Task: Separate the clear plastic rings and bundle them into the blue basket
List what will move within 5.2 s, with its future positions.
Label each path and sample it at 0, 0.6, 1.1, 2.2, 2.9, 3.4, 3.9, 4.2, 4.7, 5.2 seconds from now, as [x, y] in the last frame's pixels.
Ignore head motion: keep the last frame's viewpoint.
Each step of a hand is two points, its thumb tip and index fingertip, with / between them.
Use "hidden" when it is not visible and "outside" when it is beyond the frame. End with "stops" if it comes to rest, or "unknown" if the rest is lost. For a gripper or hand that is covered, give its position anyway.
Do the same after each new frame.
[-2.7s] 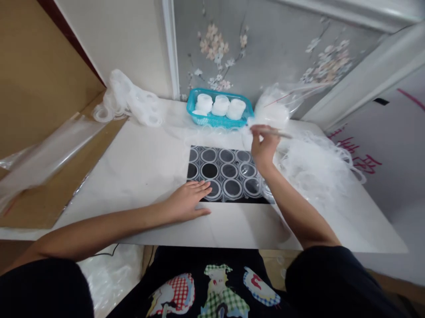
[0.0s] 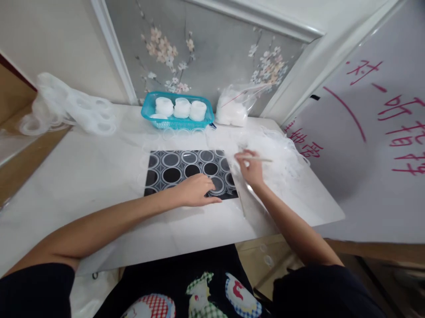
white pen-shaped craft tool: [254, 158] [239, 165] [258, 175] [258, 165] [234, 185] [221, 187] [221, 189] [253, 147] [200, 189] [246, 156]
left hand: [221, 203]/[217, 189] [224, 198]/[224, 178] [224, 209]/[231, 185] [220, 218]/[228, 190] [212, 222]/[219, 193] [193, 234]/[202, 199] [192, 233]/[200, 200] [190, 241]/[199, 201] [175, 245]/[180, 207] [174, 242]/[179, 207]
right hand: [239, 155]/[234, 157] [228, 168]/[223, 171] [243, 172]/[238, 176] [245, 161]/[238, 162] [218, 189]/[213, 193] [205, 192]/[201, 194] [201, 198]/[197, 200] [227, 159]/[219, 161] [179, 201]/[176, 203] [217, 157]/[210, 157]

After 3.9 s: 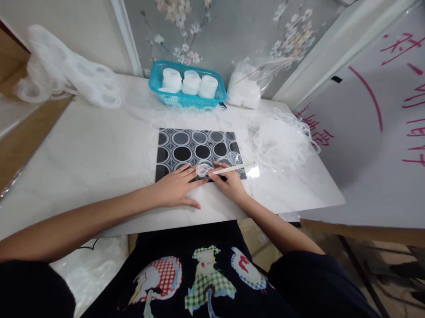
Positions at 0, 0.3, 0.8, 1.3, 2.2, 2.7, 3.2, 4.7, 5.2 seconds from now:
white pen-shaped craft tool: [229, 169] [267, 127] [209, 167] [261, 136] [209, 166] [241, 126] hidden [275, 159] [256, 173]
clump of translucent plastic film circles: hidden hidden hidden hidden hidden hidden hidden [233, 162] [227, 171]
left hand: [200, 208]/[207, 179] [198, 214]/[206, 180] [184, 217]/[188, 184] [184, 215]/[187, 185] [182, 206]/[186, 184] [183, 210]/[183, 186] [222, 169]/[222, 168] [233, 159]/[229, 159] [227, 168]/[234, 169]
right hand: [209, 176]/[205, 178] [237, 139]/[228, 141] [188, 178]/[185, 180] [230, 135]/[221, 135] [187, 178]/[183, 179] [215, 135]/[209, 136] unknown

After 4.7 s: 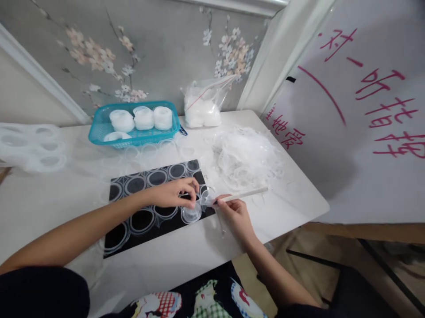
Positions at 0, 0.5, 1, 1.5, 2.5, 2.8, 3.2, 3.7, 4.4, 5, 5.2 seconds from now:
white pen-shaped craft tool: [240, 194] [221, 216] [273, 197] [272, 209] [185, 192] [126, 205] [129, 209] [160, 153] [162, 203] [190, 173] [183, 197]
clump of translucent plastic film circles: [197, 208] [191, 221] [228, 186] hidden hidden hidden hidden hidden hidden hidden hidden
left hand: [195, 203]/[193, 203] [191, 215]/[201, 213] [231, 183]/[230, 187] [233, 148]/[238, 135] [108, 270]/[113, 257] [135, 275]/[138, 240] [135, 277]/[140, 241] [130, 290]/[135, 243] [144, 261]/[149, 232] [141, 267]/[147, 233] [162, 254]/[166, 223]
right hand: [217, 199]/[213, 203] [200, 221]/[194, 221] [243, 193]/[239, 192] [244, 198]/[240, 195] [170, 205]/[175, 204] [105, 232]/[107, 232] [110, 231]/[110, 234] [132, 170]/[128, 174] [141, 219]/[141, 221] [170, 174]/[169, 175] [167, 209]/[167, 212]

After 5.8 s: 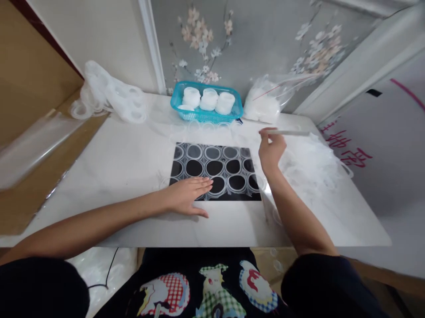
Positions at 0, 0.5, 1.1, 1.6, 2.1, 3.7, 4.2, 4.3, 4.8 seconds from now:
white pen-shaped craft tool: [286, 133] [255, 168] [253, 172] [250, 176] [288, 157] [262, 164] [283, 187] [283, 185] [309, 159]
left hand: [208, 215]/[214, 188] [231, 204]/[234, 184] [228, 208]/[232, 184] [227, 206]/[232, 184] [233, 198]/[235, 182] [239, 198]/[245, 179] [242, 207]/[250, 193] [242, 207]/[250, 193] [240, 213]/[249, 194]
right hand: [255, 141]/[245, 143] [237, 170]/[234, 174] [235, 172]/[231, 174] [235, 175]/[230, 175] [274, 151]/[266, 151] [265, 159]/[258, 157] [257, 183]/[252, 184] [258, 182]/[253, 182] [296, 162]/[287, 161]

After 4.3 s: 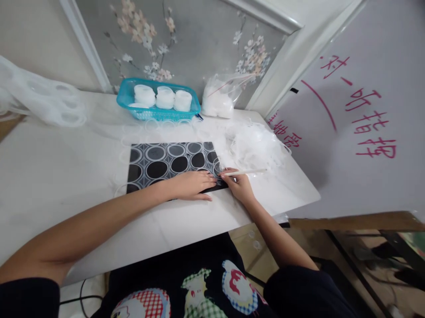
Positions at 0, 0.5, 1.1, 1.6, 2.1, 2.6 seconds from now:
white pen-shaped craft tool: [243, 172] [259, 146] [229, 179] [230, 182] [267, 145] [207, 184]
left hand: [213, 202]/[218, 187] [211, 208]/[218, 187] [202, 225]/[205, 197] [206, 220]/[206, 197] [204, 233]/[205, 201] [182, 236]/[184, 206]
right hand: [223, 174]/[219, 176] [250, 151]/[244, 151] [207, 184]/[203, 187] [207, 185]/[203, 186] [242, 140]/[233, 140] [186, 192]/[182, 195]

